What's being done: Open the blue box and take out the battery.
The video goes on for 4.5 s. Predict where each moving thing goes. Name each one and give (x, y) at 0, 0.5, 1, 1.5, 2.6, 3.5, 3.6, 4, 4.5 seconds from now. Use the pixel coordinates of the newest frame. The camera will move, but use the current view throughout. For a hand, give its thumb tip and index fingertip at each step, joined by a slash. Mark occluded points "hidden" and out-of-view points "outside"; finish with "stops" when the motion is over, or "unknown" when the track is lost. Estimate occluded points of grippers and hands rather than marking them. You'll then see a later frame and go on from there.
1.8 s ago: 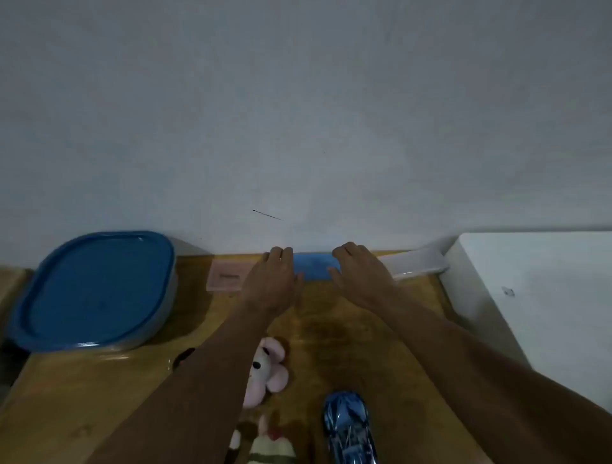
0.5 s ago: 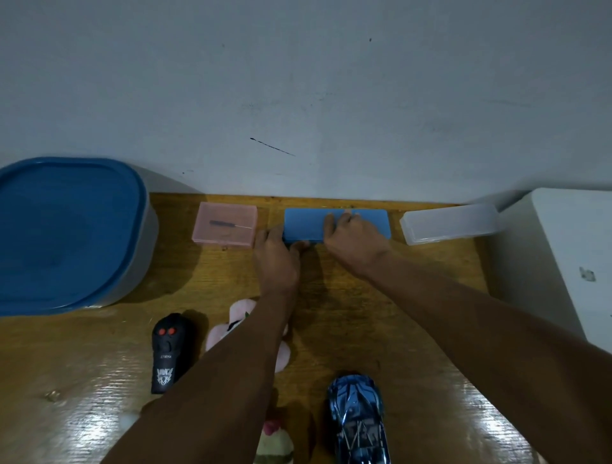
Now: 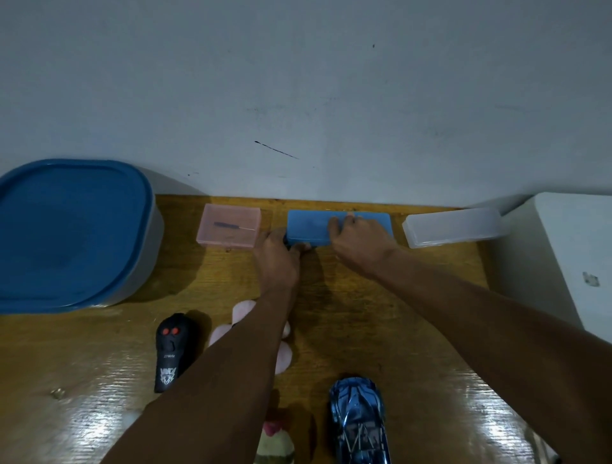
bunch of blue batteries: hidden hidden (337, 226) (337, 226) (308, 227) (296, 228) (297, 225) (298, 223) (330, 229)
right hand: (342, 236)/(334, 207) (346, 249)/(354, 230) (350, 213)/(358, 203) (363, 209)/(366, 197) (320, 233)/(316, 225) (296, 218)/(300, 223) (291, 216)/(298, 220) (291, 220)/(296, 220) (331, 227)/(312, 212)

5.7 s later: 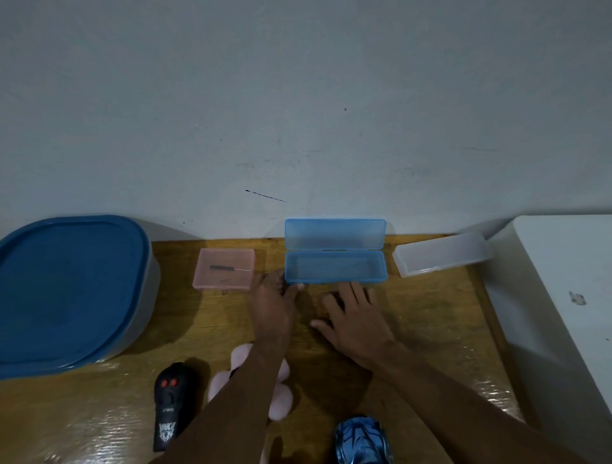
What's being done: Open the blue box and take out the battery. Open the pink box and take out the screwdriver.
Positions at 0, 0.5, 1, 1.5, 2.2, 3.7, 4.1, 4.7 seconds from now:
left hand: (298, 281)/(290, 269) (301, 280)/(292, 269) (302, 278)/(290, 268) (295, 267)/(289, 274) (261, 291)/(258, 284) (209, 292)/(212, 278) (210, 293)/(211, 278) (216, 287)/(216, 281)
right hand: (315, 317)/(329, 301) (377, 241)/(389, 224) (382, 268)/(384, 256) (379, 269)/(378, 273) (362, 272)/(359, 262) (227, 284)/(233, 281) (217, 281)/(230, 276) (220, 259)/(232, 247)

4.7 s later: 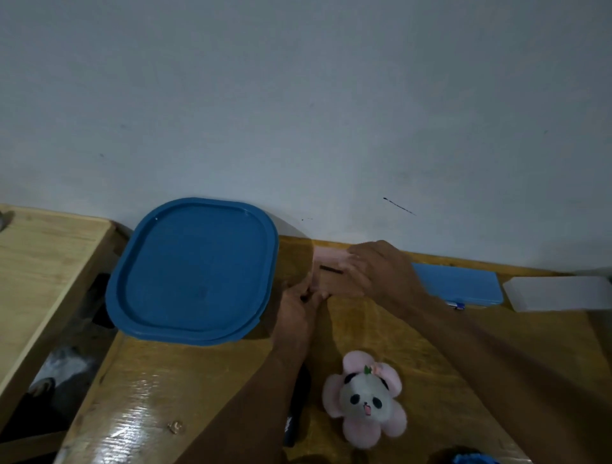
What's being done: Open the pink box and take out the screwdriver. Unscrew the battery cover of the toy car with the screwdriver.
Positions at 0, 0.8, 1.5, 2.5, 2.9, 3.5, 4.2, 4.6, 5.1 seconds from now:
small screwdriver: (335, 270) (335, 270) (335, 270) (365, 270) (457, 323) outside outside outside outside
blue toy car: (474, 459) (474, 459) (474, 459) (474, 459) (474, 459) (474, 459) outside outside outside
left hand: (327, 288)/(322, 282) (323, 289)/(329, 283) (323, 288)/(328, 287) (331, 305)/(326, 280) (398, 352)/(386, 310) outside outside outside outside
right hand: (346, 262)/(352, 252) (371, 225)/(376, 243) (351, 255)/(352, 256) (373, 273)/(376, 269) (478, 339)/(464, 327) outside outside outside outside

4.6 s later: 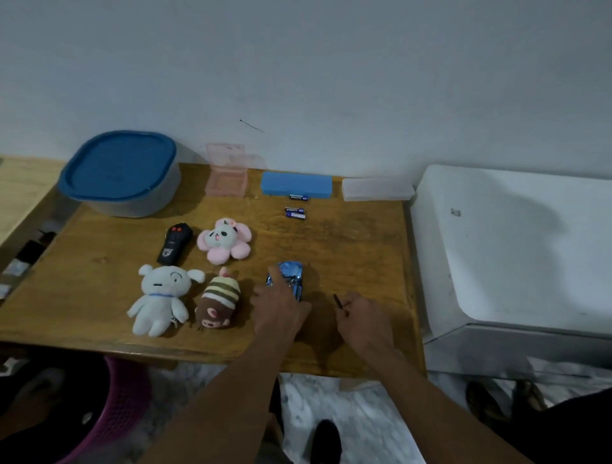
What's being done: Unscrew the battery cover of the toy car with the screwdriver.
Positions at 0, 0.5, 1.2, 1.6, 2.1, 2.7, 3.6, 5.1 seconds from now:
small screwdriver: (339, 303) (348, 293) (313, 256) (324, 227) (348, 219) (354, 208) (349, 209) (353, 204)
blue toy car: (287, 286) (289, 289) (296, 283) (309, 265) (328, 248) (329, 240) (327, 242) (332, 240)
black battery cover: hidden (292, 291) (282, 281) (295, 263) (320, 249) (323, 242) (321, 243) (326, 240)
left hand: (308, 306)/(274, 269) (279, 279)/(299, 280) (281, 303)/(283, 246) (305, 298)/(288, 218) (334, 277)/(304, 198) (337, 274)/(305, 191) (334, 275)/(306, 194) (337, 275)/(315, 194)
right hand: (340, 307)/(339, 306) (348, 297)/(346, 293) (312, 255)/(321, 233) (323, 229)/(330, 211) (355, 219)/(362, 216) (358, 208)/(366, 208) (349, 209)/(356, 212) (350, 196)/(367, 192)

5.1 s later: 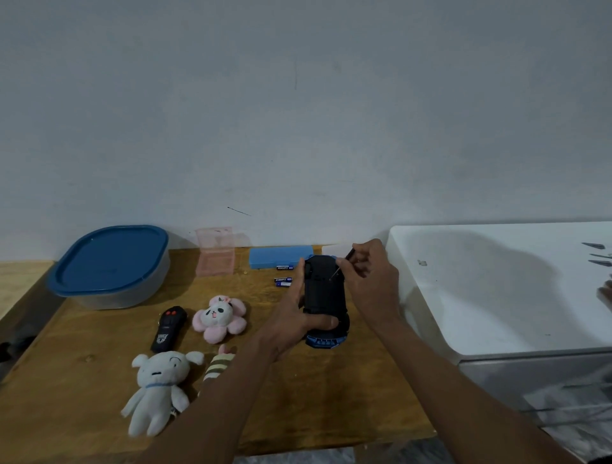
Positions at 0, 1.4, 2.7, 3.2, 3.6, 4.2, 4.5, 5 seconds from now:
small screwdriver: (343, 263) (339, 255) (325, 257) (323, 260) (326, 265) (344, 282) (373, 319) (414, 383)
blue toy car: (324, 300) (322, 298) (318, 302) (316, 303) (315, 306) (328, 326) (338, 357) (362, 381)
black battery cover: (324, 298) (322, 295) (318, 299) (316, 300) (315, 302) (328, 323) (338, 353) (361, 378)
left hand: (340, 327)/(308, 260) (335, 322)/(305, 257) (331, 327)/(302, 261) (331, 328)/(299, 262) (331, 331)/(299, 265) (343, 353)/(311, 284) (355, 386)/(324, 314) (378, 410)/(335, 341)
right hand: (339, 257)/(353, 252) (337, 252)/(344, 250) (327, 255)/(330, 243) (322, 258)/(329, 246) (329, 262)/(331, 254) (347, 276)/(349, 255) (369, 316)/(371, 300) (410, 390)/(398, 376)

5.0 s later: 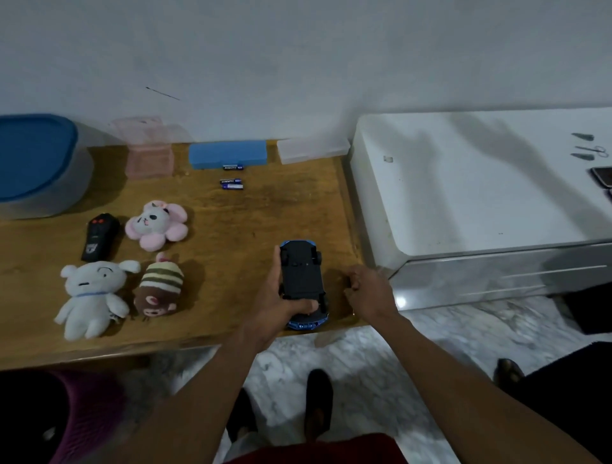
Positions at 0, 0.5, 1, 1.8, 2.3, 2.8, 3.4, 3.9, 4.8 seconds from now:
small screwdriver: (350, 286) (346, 284) (348, 301) stops
blue toy car: (302, 284) (298, 287) (288, 271) (265, 241) (272, 243) (265, 247) (271, 269) (269, 266) (281, 277)
black battery cover: (302, 281) (299, 284) (287, 269) (258, 238) (269, 233) (261, 238) (266, 261) (299, 256) (328, 307)
left hand: (315, 309)/(278, 247) (311, 311)/(274, 249) (304, 298)/(269, 229) (272, 268)/(247, 200) (280, 268)/(252, 201) (273, 272)/(245, 205) (275, 299)/(255, 226) (278, 296)/(252, 225) (290, 304)/(258, 237)
right hand: (353, 289)/(344, 277) (342, 290)/(341, 272) (332, 266)/(343, 254) (271, 229)/(261, 210) (265, 240)/(259, 217) (269, 237)/(257, 216) (290, 249)/(266, 241) (321, 246)/(300, 238) (346, 294)/(321, 288)

